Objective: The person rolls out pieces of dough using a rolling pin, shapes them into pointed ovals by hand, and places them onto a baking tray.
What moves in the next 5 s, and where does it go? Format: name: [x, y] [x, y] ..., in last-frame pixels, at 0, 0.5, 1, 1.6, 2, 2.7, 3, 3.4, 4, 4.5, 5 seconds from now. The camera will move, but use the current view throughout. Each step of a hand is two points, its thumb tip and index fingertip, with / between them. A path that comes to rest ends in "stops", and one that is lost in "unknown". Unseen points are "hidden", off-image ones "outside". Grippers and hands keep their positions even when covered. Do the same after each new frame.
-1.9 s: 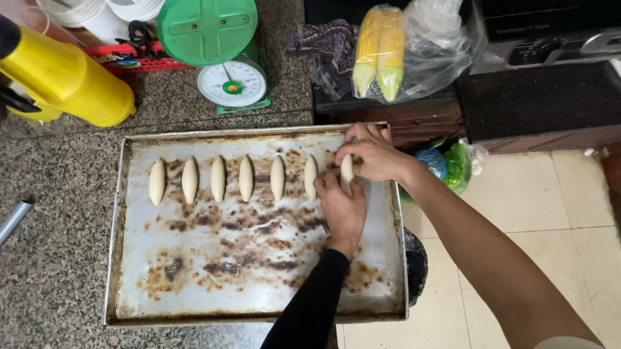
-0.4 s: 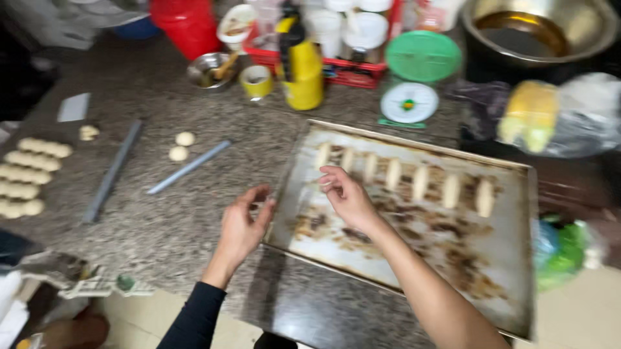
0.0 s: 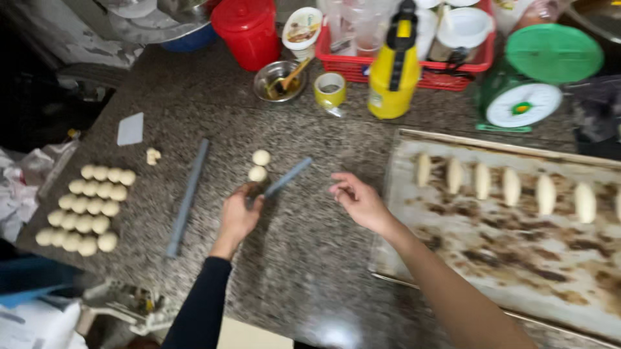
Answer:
pale dough piece: [257, 174] [265, 171] [294, 189] [297, 198] [299, 200] [320, 173] [311, 206] [314, 206] [314, 201] [312, 209] [315, 210]
thin gray rolling pin: [279, 182] [279, 182] [279, 182] [279, 182] [279, 182] [279, 182] [279, 182] [309, 201] [316, 203] [305, 226] [314, 212]
left hand: [262, 194]/[256, 183] [271, 175]/[262, 170] [288, 187]/[294, 176] [278, 168]/[294, 186] [282, 167]/[296, 187] [308, 184]/[313, 175] [294, 215]/[297, 202] [290, 211]/[309, 190] [304, 173]/[302, 155] [301, 229]/[300, 207] [304, 190]/[304, 184]
right hand: [339, 192]/[333, 178] [324, 195]/[321, 185] [292, 192]/[297, 184] [301, 200]/[305, 194] [301, 202]/[304, 200] [344, 175]/[344, 166] [353, 194]/[356, 188] [330, 211]/[327, 192] [331, 171]/[341, 159] [323, 224]/[335, 203] [333, 187]/[339, 185]

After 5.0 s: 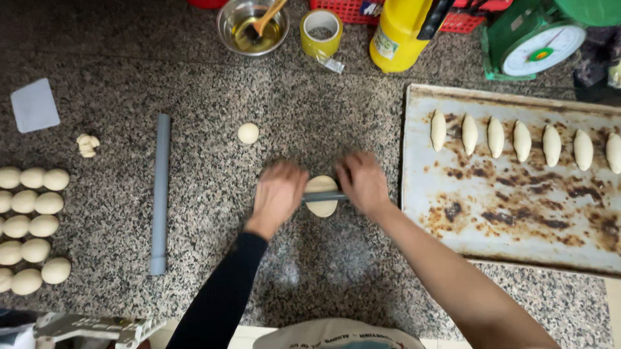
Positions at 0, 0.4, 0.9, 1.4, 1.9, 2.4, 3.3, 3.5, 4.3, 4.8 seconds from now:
pale dough piece: [321, 196] [323, 200] [323, 204] [321, 190] [322, 195] [320, 195] [322, 202] [322, 206] [322, 208] [321, 212]
thin gray rolling pin: [316, 197] [319, 219] [272, 182] [265, 172] stops
left hand: [303, 173]/[299, 164] [311, 216]/[302, 192] [264, 200]/[264, 177] [318, 218]/[318, 194] [320, 220]/[319, 200] [317, 226]/[317, 202] [323, 232]/[321, 211] [319, 227]/[318, 206] [323, 238]/[318, 215] [321, 238]/[317, 218]
right hand: [340, 167]/[345, 164] [342, 210]/[347, 187] [337, 203]/[334, 178] [331, 218]/[325, 195] [329, 224]/[325, 199] [331, 222]/[327, 202] [330, 233]/[325, 211] [334, 224]/[329, 203] [334, 239]/[328, 214] [336, 237]/[329, 217]

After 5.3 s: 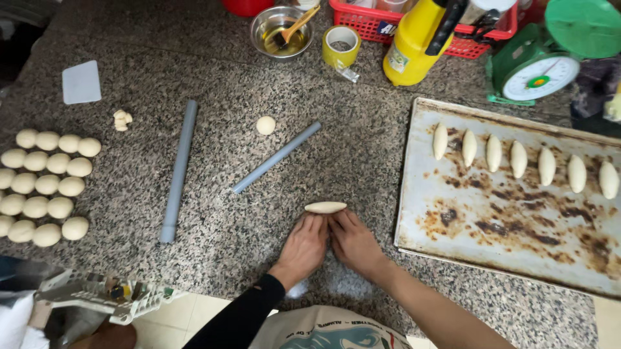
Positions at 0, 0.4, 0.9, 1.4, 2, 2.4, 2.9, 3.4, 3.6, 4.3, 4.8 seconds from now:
pale dough piece: [325, 207] [328, 209] [332, 224] [336, 241] [338, 222] [339, 210] [336, 251] [344, 243] [341, 251] [416, 246] [437, 215]
left hand: [321, 240]/[321, 217] [323, 163]/[322, 160] [334, 258]/[329, 230] [344, 248]/[339, 220] [345, 221]/[340, 194] [350, 179]/[346, 156] [345, 255]/[340, 225] [351, 246]/[344, 214] [326, 266]/[323, 226] [411, 260]/[408, 236] [441, 227]/[429, 208]
right hand: [334, 239]/[330, 218] [342, 171]/[341, 163] [327, 255]/[330, 232] [330, 239]/[336, 220] [335, 214]/[342, 191] [349, 178]/[357, 162] [334, 260]/[337, 233] [342, 247]/[350, 216] [354, 272]/[364, 231] [419, 254]/[412, 237] [435, 220]/[426, 211]

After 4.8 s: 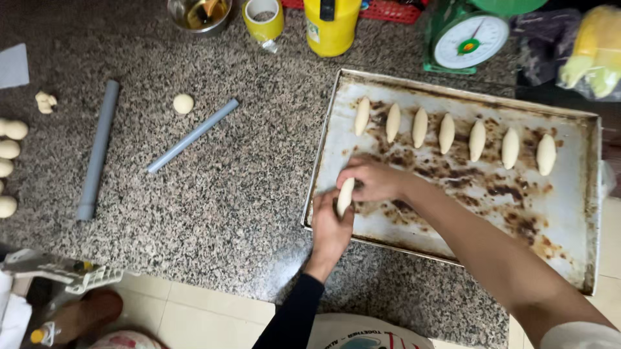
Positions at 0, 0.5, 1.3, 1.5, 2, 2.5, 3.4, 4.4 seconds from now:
pale dough piece: [183, 103] [183, 103] [183, 103] [183, 103] [201, 98] [187, 110] [192, 148] [227, 128]
left hand: [349, 207]/[339, 187] [347, 196]/[335, 182] [270, 202]/[255, 180] [216, 176]/[209, 159] [207, 104]/[203, 90] [195, 119]/[192, 93] [172, 114]/[197, 137] [225, 133]/[233, 128]
right hand: [348, 200]/[340, 191] [348, 192]/[338, 182] [349, 167]/[342, 150] [324, 161]/[321, 148] [265, 165]/[263, 149] [237, 150]/[238, 144] [203, 151]/[212, 148] [250, 123]/[246, 124]

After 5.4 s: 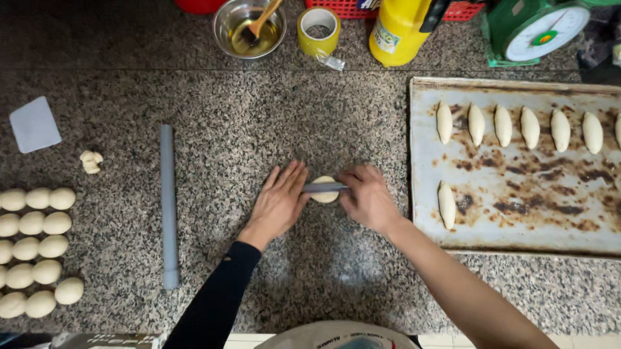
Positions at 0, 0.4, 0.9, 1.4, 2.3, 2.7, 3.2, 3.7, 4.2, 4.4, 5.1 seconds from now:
pale dough piece: [324, 189] [322, 187] [324, 197] [327, 199] [326, 204] [327, 203] [329, 205] [324, 197] [327, 202] [329, 206] [327, 208]
thin gray rolling pin: [320, 187] [319, 188] [315, 217] [320, 201] [273, 183] [266, 174] stops
left hand: [309, 188]/[307, 165] [307, 149]/[296, 127] [313, 214]/[303, 189] [305, 194]/[303, 185] [266, 207]/[267, 181] [319, 212]/[320, 188] [322, 215]/[320, 194] [324, 220]/[321, 202] [329, 230]/[326, 210] [326, 224]/[321, 204] [329, 236]/[324, 214]
right hand: [345, 195]/[339, 176] [337, 148]/[349, 127] [343, 210]/[350, 183] [348, 182]/[347, 178] [344, 212]/[343, 184] [335, 210]/[328, 188] [339, 212]/[335, 192] [335, 221]/[329, 204] [336, 230]/[331, 207] [341, 221]/[334, 202] [339, 237]/[333, 215]

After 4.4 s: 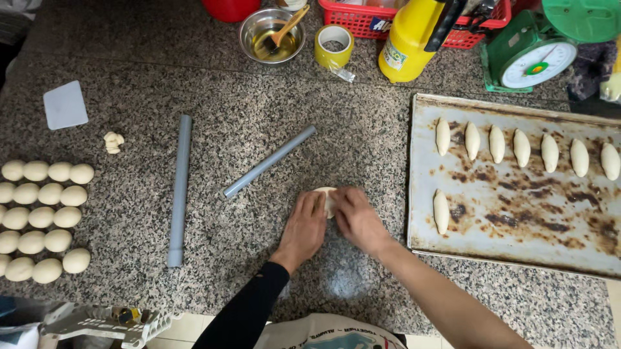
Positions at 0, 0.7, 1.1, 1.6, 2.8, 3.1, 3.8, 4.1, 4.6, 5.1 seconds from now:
pale dough piece: [328, 198] [326, 200] [325, 202] [326, 208] hidden hidden hidden hidden [340, 215] hidden
left hand: [324, 216]/[321, 197] [326, 228]/[323, 208] [326, 227]/[323, 209] [326, 240]/[323, 217] [331, 204]/[323, 184] [344, 271]/[334, 241] [347, 231]/[341, 208] [346, 185]/[339, 164] [348, 179]/[339, 158] [352, 225]/[347, 200]
right hand: [338, 214]/[333, 196] [335, 230]/[332, 208] [337, 226]/[332, 210] [334, 243]/[331, 223] [328, 210]/[332, 188] [334, 268]/[335, 242] [341, 237]/[342, 215] [342, 188]/[353, 170] [349, 180]/[360, 164] [340, 230]/[345, 208]

